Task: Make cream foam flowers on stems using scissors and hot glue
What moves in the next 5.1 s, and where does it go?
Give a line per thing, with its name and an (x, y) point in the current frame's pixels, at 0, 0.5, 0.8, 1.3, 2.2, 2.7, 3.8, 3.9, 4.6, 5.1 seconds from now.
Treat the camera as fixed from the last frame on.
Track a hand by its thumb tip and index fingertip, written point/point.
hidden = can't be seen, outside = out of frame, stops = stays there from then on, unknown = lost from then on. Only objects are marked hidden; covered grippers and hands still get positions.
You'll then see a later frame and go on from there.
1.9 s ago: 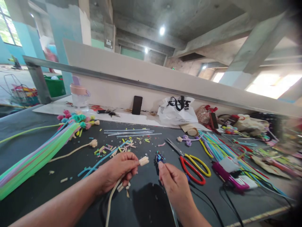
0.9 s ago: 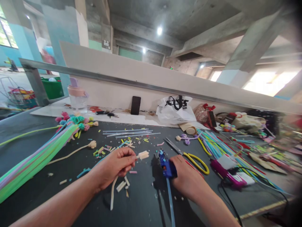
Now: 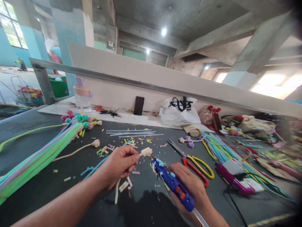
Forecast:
cream flower on a stem: (145, 152) (145, 152) (145, 153) (146, 153) (143, 150) (140, 147) (138, 145) (139, 146) (152, 161) (153, 163)
blue hot glue gun: (173, 183) (171, 182) (170, 182) (172, 181) (165, 183) (169, 173) stops
short cream foam piece: (130, 182) (130, 182) (130, 182) (130, 182) (130, 182) (130, 182) hidden hidden (161, 163) (156, 164)
left hand: (143, 154)/(136, 160) (143, 154)/(137, 160) (144, 155)/(137, 160) (143, 155)/(137, 161) (140, 154)/(136, 161) (136, 152)/(132, 157) (134, 148)/(131, 154) (135, 148)/(132, 155) (151, 162)/(143, 168) (150, 165)/(144, 171)
right hand: (172, 184)/(170, 181) (169, 184)/(169, 182) (168, 184)/(170, 184) (170, 181)/(172, 183) (167, 183)/(168, 185) (173, 181)/(169, 172) (142, 182)/(134, 181) (146, 179)/(140, 177) (165, 164)/(165, 169) (161, 163)/(160, 166)

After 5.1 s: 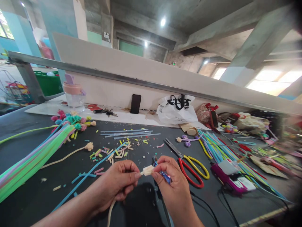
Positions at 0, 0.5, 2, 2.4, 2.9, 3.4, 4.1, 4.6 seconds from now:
cream flower on a stem: (147, 171) (147, 171) (144, 171) (145, 173) (145, 167) (128, 158) (139, 156) (143, 160)
blue hot glue gun: (163, 177) (163, 177) (163, 177) (163, 177) (163, 177) (163, 177) (166, 176) (193, 190)
left hand: (144, 174)/(137, 179) (143, 174)/(138, 178) (143, 172)/(135, 177) (145, 173)/(134, 180) (138, 166)/(135, 176) (125, 168)/(122, 175) (133, 161)/(132, 167) (136, 167)/(137, 173)
right hand: (156, 171)/(154, 174) (153, 171)/(154, 175) (160, 170)/(154, 167) (156, 173)/(152, 168) (164, 167)/(159, 163) (178, 173)/(173, 170) (175, 182)/(166, 174) (173, 180)/(170, 177)

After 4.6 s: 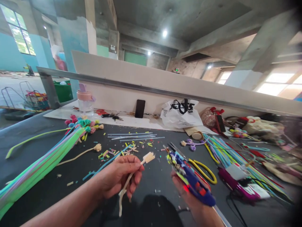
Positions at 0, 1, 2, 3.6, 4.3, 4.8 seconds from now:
cream flower on a stem: (147, 158) (156, 186) (151, 186) (143, 155) (145, 158) (145, 158)
blue hot glue gun: (191, 179) (183, 183) (175, 187) (177, 192) stops
left hand: (141, 165)/(142, 171) (151, 190)/(151, 197) (155, 187)/(152, 193) (141, 159)/(139, 167) (144, 163)/(139, 170) (143, 163)/(139, 170)
right hand: (176, 178)/(173, 176) (162, 183)/(162, 183) (155, 184)/(156, 186) (160, 190)/(163, 191) (160, 188)/(167, 200) (160, 188)/(169, 206)

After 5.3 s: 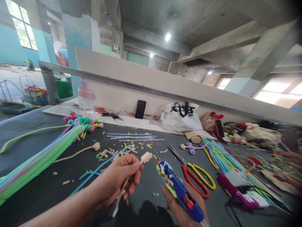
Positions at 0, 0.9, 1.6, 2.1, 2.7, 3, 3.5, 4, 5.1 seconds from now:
cream flower on a stem: (145, 158) (133, 146) (131, 146) (141, 154) (154, 172) (157, 179) (157, 183) (157, 185) (156, 185)
blue hot glue gun: (180, 191) (156, 183) (161, 190) stops
short cream foam piece: hidden (113, 194) hidden hidden (171, 184) (168, 187) (163, 190) (162, 191) hidden
left hand: (142, 162)/(141, 169) (129, 152)/(128, 156) (127, 150)/(128, 156) (136, 156)/(136, 163) (149, 175)/(145, 183) (148, 180)/(145, 191) (148, 182)/(146, 193) (149, 185)/(148, 194) (148, 185)/(147, 196)
right hand: (164, 186)/(170, 194) (162, 175)/(160, 176) (128, 185)/(122, 192) (142, 189)/(140, 195) (172, 180)/(171, 187) (172, 182)/(172, 189) (168, 182)/(167, 191) (166, 183)/(167, 193) (165, 185)/(161, 191)

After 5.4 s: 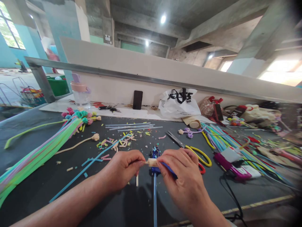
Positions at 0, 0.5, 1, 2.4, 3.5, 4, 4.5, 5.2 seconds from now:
cream flower on a stem: (151, 163) (151, 162) (151, 164) (139, 142) (138, 139) (141, 141) (140, 140) (138, 138)
blue hot glue gun: (156, 168) (156, 168) (156, 168) (158, 164) (173, 160) (165, 171) (165, 169) (161, 168)
left hand: (144, 163)/(144, 171) (144, 162)/(144, 171) (145, 164)/(145, 173) (133, 149)/(132, 153) (135, 143)/(132, 148) (137, 144)/(133, 150) (136, 144)/(134, 150) (134, 142)/(132, 148)
right hand: (161, 162)/(157, 164) (159, 166)/(156, 160) (157, 163)/(156, 164) (169, 177)/(163, 161) (170, 166)/(166, 161) (162, 173)/(159, 167) stops

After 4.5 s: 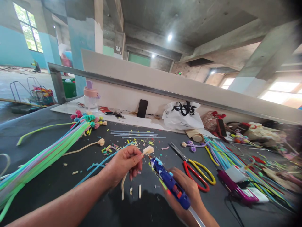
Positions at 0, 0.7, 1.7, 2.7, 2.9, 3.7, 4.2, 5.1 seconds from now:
cream flower on a stem: (147, 151) (145, 148) (141, 147) (154, 172) (154, 173) (154, 176) (154, 178) (152, 162)
blue hot glue gun: (170, 183) (167, 182) (164, 171) stops
short cream foam piece: (140, 191) (140, 191) (140, 191) (160, 174) (158, 176) (156, 178) (156, 179) hidden
left hand: (143, 154)/(140, 160) (141, 152)/(138, 157) (137, 152)/(137, 157) (149, 171)/(145, 177) (148, 172)/(145, 178) (148, 175)/(147, 183) (148, 175)/(149, 183) (147, 162)/(145, 169)
right hand: (167, 186)/(165, 181) (166, 186)/(163, 180) (153, 182)/(147, 181) (170, 172)/(167, 180) (168, 174)/(164, 181) (165, 178)/(161, 184) (164, 179)/(160, 186) (170, 168)/(168, 171)

